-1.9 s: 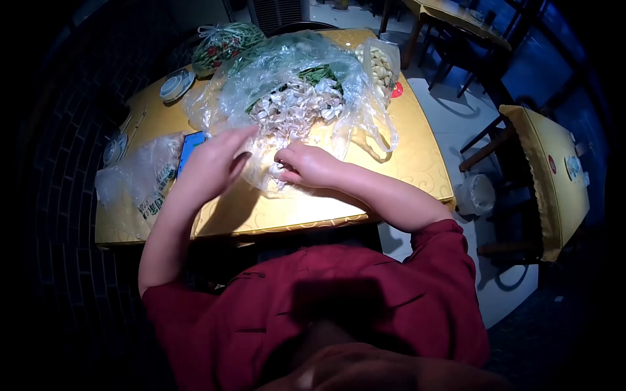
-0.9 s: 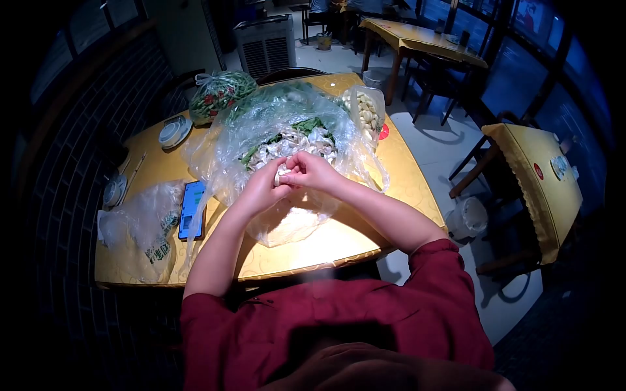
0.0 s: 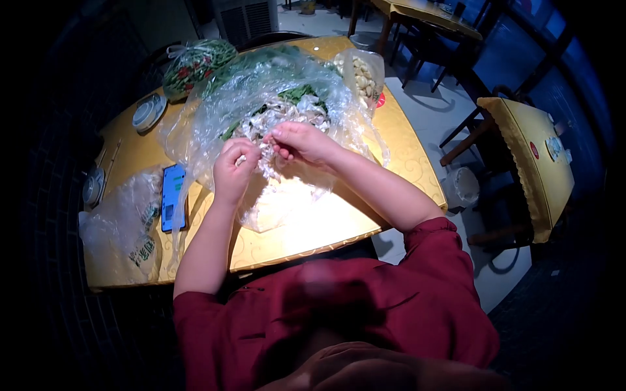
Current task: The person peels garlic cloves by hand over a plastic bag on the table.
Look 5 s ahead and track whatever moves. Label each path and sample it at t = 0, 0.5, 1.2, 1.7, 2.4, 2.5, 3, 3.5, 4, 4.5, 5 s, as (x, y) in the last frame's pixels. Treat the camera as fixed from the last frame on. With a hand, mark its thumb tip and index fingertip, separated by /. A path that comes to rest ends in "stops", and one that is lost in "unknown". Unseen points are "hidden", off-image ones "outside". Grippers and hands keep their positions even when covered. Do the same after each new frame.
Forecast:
garlic bulb: (241, 160) (251, 166) (252, 166) (249, 165) (250, 165) (251, 165) (249, 164) stops
garlic clove: (273, 137) (274, 149) (271, 156) (270, 152) (269, 156) (269, 157) (270, 155) (277, 137) (271, 148) (268, 156) (267, 157)
left hand: (258, 152)/(255, 156) (268, 159)/(270, 156) (267, 160)/(268, 158) (268, 156)/(269, 156) (267, 160)/(268, 159) (267, 160)/(268, 159) (265, 157)/(266, 157) (257, 154)/(258, 152) (258, 151)/(256, 148) (261, 155)/(263, 150) (261, 156)/(263, 154)
right hand: (275, 131)/(267, 141) (278, 141)/(266, 144) (274, 149)/(265, 148) (273, 145)/(268, 144) (272, 150)/(269, 146) (272, 152)/(270, 148) (272, 152)/(268, 150) (280, 137)/(268, 137) (274, 148)/(263, 150) (271, 160)/(263, 157) (270, 161)/(264, 160)

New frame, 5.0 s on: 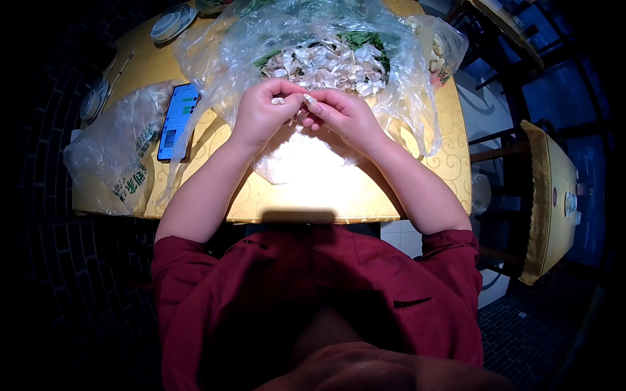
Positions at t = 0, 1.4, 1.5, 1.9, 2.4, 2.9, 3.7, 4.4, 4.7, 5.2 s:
garlic bulb: (278, 101) (282, 103) (282, 102) (274, 97) (280, 103) (278, 102) (280, 102) (289, 112) hidden hidden
garlic clove: (308, 100) (311, 98) (312, 97) (331, 81) (313, 96) (311, 96) (316, 95) (313, 109) stops
left hand: (301, 97)/(303, 95) (310, 101)/(305, 98) (309, 102)/(303, 100) (298, 92)/(293, 90) (303, 100)/(305, 92) (303, 95)/(304, 92) (307, 96)/(303, 95) (314, 112)/(310, 115) (316, 114)/(312, 118) (307, 110)/(309, 115)
right hand: (312, 106)/(303, 102) (316, 99)/(311, 99) (310, 104)/(314, 99) (333, 84)/(322, 78) (316, 100)/(307, 95) (313, 100)/(303, 94) (324, 95)/(319, 92) (319, 102)/(317, 100) (323, 99)/(321, 100) (318, 100)/(319, 100)

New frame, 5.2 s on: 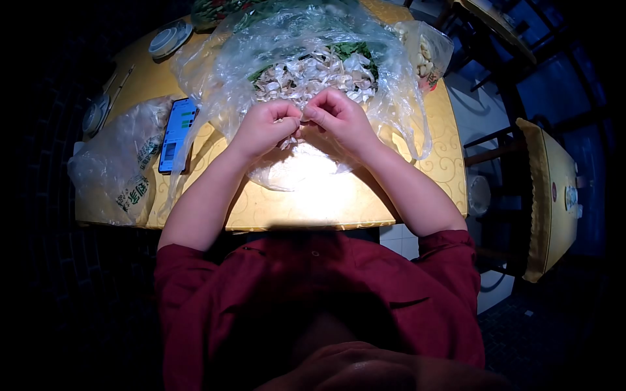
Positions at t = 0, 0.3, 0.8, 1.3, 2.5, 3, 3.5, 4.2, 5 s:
garlic clove: (303, 116) (303, 117) (308, 103) (305, 113) (302, 116) (307, 110) (304, 110) (302, 112) (300, 107)
left hand: (298, 121)/(300, 125) (297, 119)/(297, 122) (296, 113)/(296, 112) (298, 118)/(297, 112) (292, 117)/(291, 112) (302, 111)/(304, 95) (297, 112)/(297, 107) (292, 112)/(294, 107) (287, 107)/(289, 101)

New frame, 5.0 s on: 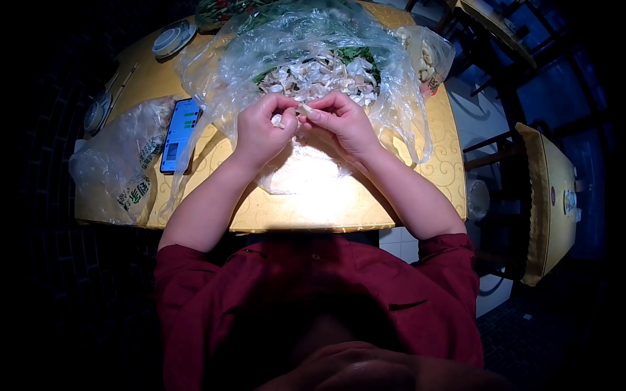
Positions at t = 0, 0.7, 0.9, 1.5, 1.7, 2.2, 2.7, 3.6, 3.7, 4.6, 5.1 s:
garlic bulb: (277, 120) (267, 115) (271, 113) (291, 136) (293, 139) (289, 133) (281, 125) (291, 109) (296, 113) (295, 115) (281, 124)
garlic clove: (304, 109) (314, 106) (317, 103) (311, 120) (310, 121) (311, 115) (306, 117) hidden hidden hidden hidden
left hand: (291, 109)/(293, 104) (275, 96)/(274, 93) (281, 98)/(281, 97) (312, 133)/(304, 123) (310, 134)/(303, 125) (305, 124)/(303, 117) (290, 117)/(289, 115) (305, 121)/(300, 100) (307, 127)/(303, 105) (301, 123)/(312, 97) (304, 120)/(304, 112)
right hand: (314, 112)/(313, 107) (324, 104)/(321, 98) (326, 100)/(321, 95) (316, 109)/(311, 112) (314, 111)/(311, 114) (318, 106)/(314, 107) (315, 109)/(311, 109) (325, 104)/(324, 110) (313, 114)/(313, 122) (317, 109)/(311, 133) (321, 102)/(316, 107)

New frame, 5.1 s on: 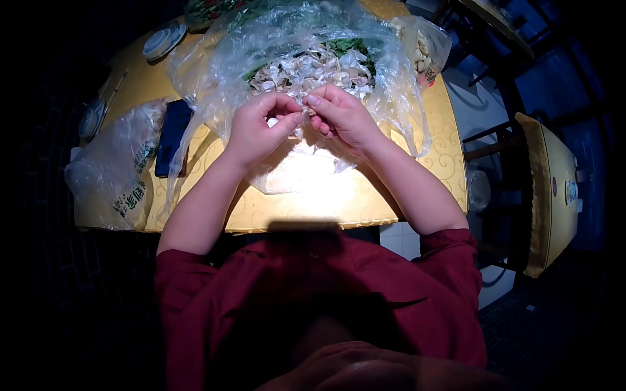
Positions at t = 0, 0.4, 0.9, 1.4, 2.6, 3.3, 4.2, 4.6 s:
garlic bulb: (273, 122) (277, 126) (276, 124) (277, 124) hidden hidden (262, 111) (277, 121)
garlic clove: (306, 109) (306, 115) (302, 113) (301, 113) (296, 121) (301, 124) (284, 99) (300, 113)
left hand: (296, 117)/(296, 109) (298, 121)/(298, 115) (296, 117)/(296, 111) (295, 119)/(295, 110) (293, 122)/(291, 115) (300, 130)/(292, 126) (286, 104)/(291, 94) (301, 115)/(297, 107)
right hand: (313, 97)/(309, 102) (305, 104)/(306, 109) (303, 101)/(305, 107) (301, 104)/(302, 107) (303, 120)/(300, 115) (306, 125)/(307, 125) (320, 103)/(323, 101) (305, 113)/(305, 109)

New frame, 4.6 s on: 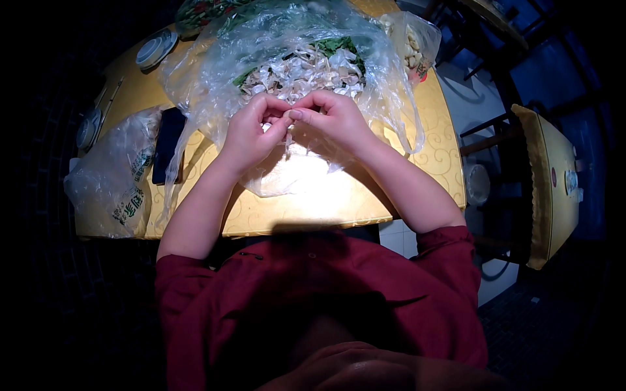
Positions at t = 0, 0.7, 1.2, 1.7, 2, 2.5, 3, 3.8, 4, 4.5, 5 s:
garlic bulb: (268, 124) (265, 124) (256, 119) (261, 120) (264, 123) (262, 123) (247, 108) hidden hidden hidden hidden
garlic clove: (290, 115) (289, 117) (281, 109) (288, 109) (291, 115) (295, 120) (266, 99) (289, 113) (289, 115) (289, 119) (291, 125)
left hand: (291, 118)/(286, 109) (289, 121)/(285, 112) (283, 111)/(280, 102) (287, 113)/(286, 103) (289, 119)/(286, 112) (290, 121)/(287, 114) (268, 96)/(270, 89) (283, 114)/(287, 105) (287, 118)/(290, 109) (288, 122)/(286, 110) (289, 129)/(288, 117)
right hand: (295, 115)/(295, 111) (296, 115)/(295, 111) (307, 103)/(306, 103) (297, 111)/(296, 107) (297, 113)/(294, 111) (298, 115)/(295, 115) (303, 107)/(301, 105) (299, 112)/(296, 110) (298, 113)/(295, 112) (298, 118)/(296, 118) (297, 125)/(298, 125)

